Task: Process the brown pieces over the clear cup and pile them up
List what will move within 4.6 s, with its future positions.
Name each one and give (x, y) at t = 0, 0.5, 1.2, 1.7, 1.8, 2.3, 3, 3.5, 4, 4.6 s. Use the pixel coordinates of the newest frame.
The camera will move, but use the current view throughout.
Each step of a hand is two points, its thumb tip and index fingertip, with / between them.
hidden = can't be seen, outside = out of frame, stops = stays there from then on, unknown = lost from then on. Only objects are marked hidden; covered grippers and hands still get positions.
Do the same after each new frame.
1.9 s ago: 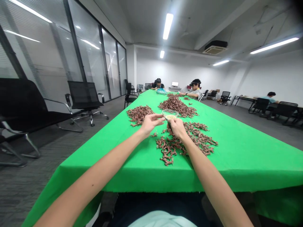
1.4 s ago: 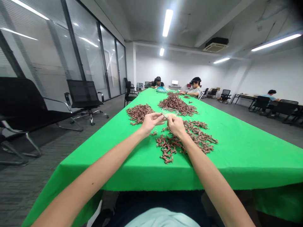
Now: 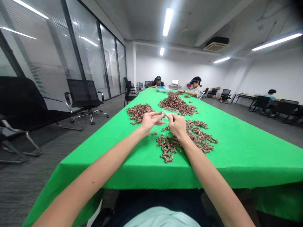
small dark metal hand tool: (168, 117) (170, 117) (171, 118) (171, 118) (171, 118) (175, 116) (174, 116) stops
small brown knobbly piece: (163, 115) (164, 116) (165, 116) (164, 116) (164, 116) (164, 117) (158, 129) (138, 112) (141, 111) hidden
left hand: (165, 116)/(162, 114) (166, 117)/(163, 115) (166, 118)/(163, 117) (166, 119)/(163, 117) (166, 119)/(163, 116) (167, 121)/(165, 118) (163, 130)/(159, 130) (141, 112)/(139, 112) (144, 111)/(143, 112) (156, 136)/(158, 133)
right hand: (170, 115)/(169, 122) (170, 115)/(171, 119) (170, 115)/(172, 119) (169, 116)/(172, 119) (170, 115)/(171, 119) (178, 113)/(174, 119) (177, 113)/(172, 120) (176, 113)/(173, 121) (176, 113)/(173, 121) (175, 114)/(171, 120)

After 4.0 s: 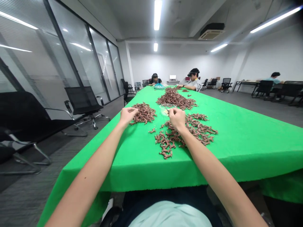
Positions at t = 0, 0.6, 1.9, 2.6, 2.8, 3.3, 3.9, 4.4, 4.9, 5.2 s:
small dark metal hand tool: (169, 112) (168, 112) (165, 113) stops
small brown knobbly piece: (152, 131) (154, 130) (153, 131) (155, 131) (155, 130) (158, 120) (158, 118) stops
left hand: (140, 111)/(139, 111) (154, 134)/(156, 131) (155, 134)/(153, 132) (153, 135)/(153, 132) (153, 134)/(153, 132) (158, 120)/(157, 119) (157, 116)/(157, 115) (159, 120)/(158, 115) stops
right hand: (171, 109)/(170, 117) (170, 110)/(167, 116) (168, 111)/(168, 119) (167, 113)/(168, 120) (166, 113)/(168, 120) (166, 111)/(166, 119) (156, 120)/(157, 118) (159, 115)/(160, 118) (156, 117)/(160, 119) (156, 118)/(161, 119)

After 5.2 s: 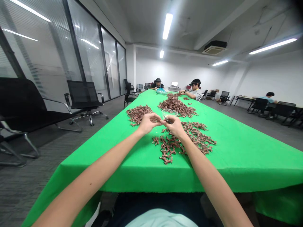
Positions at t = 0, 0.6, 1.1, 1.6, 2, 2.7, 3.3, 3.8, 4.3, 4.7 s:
small brown knobbly piece: (160, 121) (163, 118) (162, 117) (160, 114) (162, 116) (161, 119) stops
left hand: (164, 125)/(161, 121) (164, 122)/(162, 118) (164, 121)/(164, 117) (162, 118)/(163, 114) (163, 120)/(164, 117) (161, 123)/(163, 120) (161, 118)/(163, 120) stops
right hand: (160, 122)/(164, 123) (163, 118)/(166, 121) (161, 120)/(164, 122) (166, 119)/(168, 125) (166, 120)/(167, 127) (164, 119)/(168, 131) (169, 117)/(171, 125) (169, 117)/(170, 122) (168, 118)/(171, 124) (167, 118)/(169, 129)

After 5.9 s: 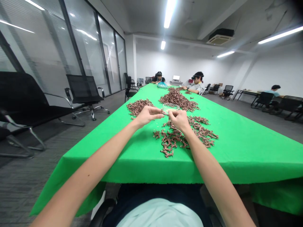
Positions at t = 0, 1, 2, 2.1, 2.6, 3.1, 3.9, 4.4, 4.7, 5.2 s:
small dark metal hand tool: (167, 113) (170, 113) (171, 113) (171, 113) (171, 113) (171, 113) (171, 114) (174, 112) stops
small brown knobbly piece: (163, 112) (163, 111) (163, 112) (163, 112) (163, 111) (163, 112) (164, 112) (164, 114) (163, 115) (161, 120)
left hand: (164, 118)/(165, 113) (164, 114)/(163, 111) (165, 115)/(163, 112) (164, 113)/(163, 113) (160, 111)/(163, 112) (162, 114)/(161, 110) (163, 116)/(160, 111) (164, 119)/(163, 113) (164, 121)/(164, 115) (165, 127)/(165, 122)
right hand: (169, 111)/(171, 121) (171, 111)/(172, 115) (169, 111)/(173, 115) (170, 110)/(173, 115) (170, 110)/(172, 115) (170, 110)/(172, 115) (171, 110)/(172, 116) (175, 108)/(175, 116) stops

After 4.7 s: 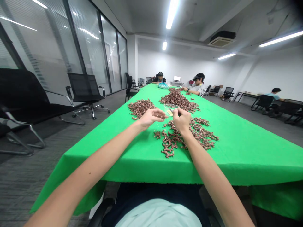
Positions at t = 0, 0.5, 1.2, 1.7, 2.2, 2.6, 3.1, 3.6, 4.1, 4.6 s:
small brown knobbly piece: (164, 115) (162, 121) (138, 110) (134, 106) hidden hidden hidden hidden hidden hidden
small brown knobbly piece: (166, 125) (166, 125) (166, 125) (166, 125) (166, 125) (166, 125) (164, 125) (163, 117) (165, 113) (165, 113)
left hand: (165, 121)/(165, 116) (165, 128)/(166, 123) (140, 112)/(139, 110) (136, 109)/(134, 103) (157, 116)/(156, 116) (165, 127)/(168, 122) (162, 128)/(163, 126) (163, 120)/(163, 116) (165, 114)/(164, 111) (164, 114)/(165, 111)

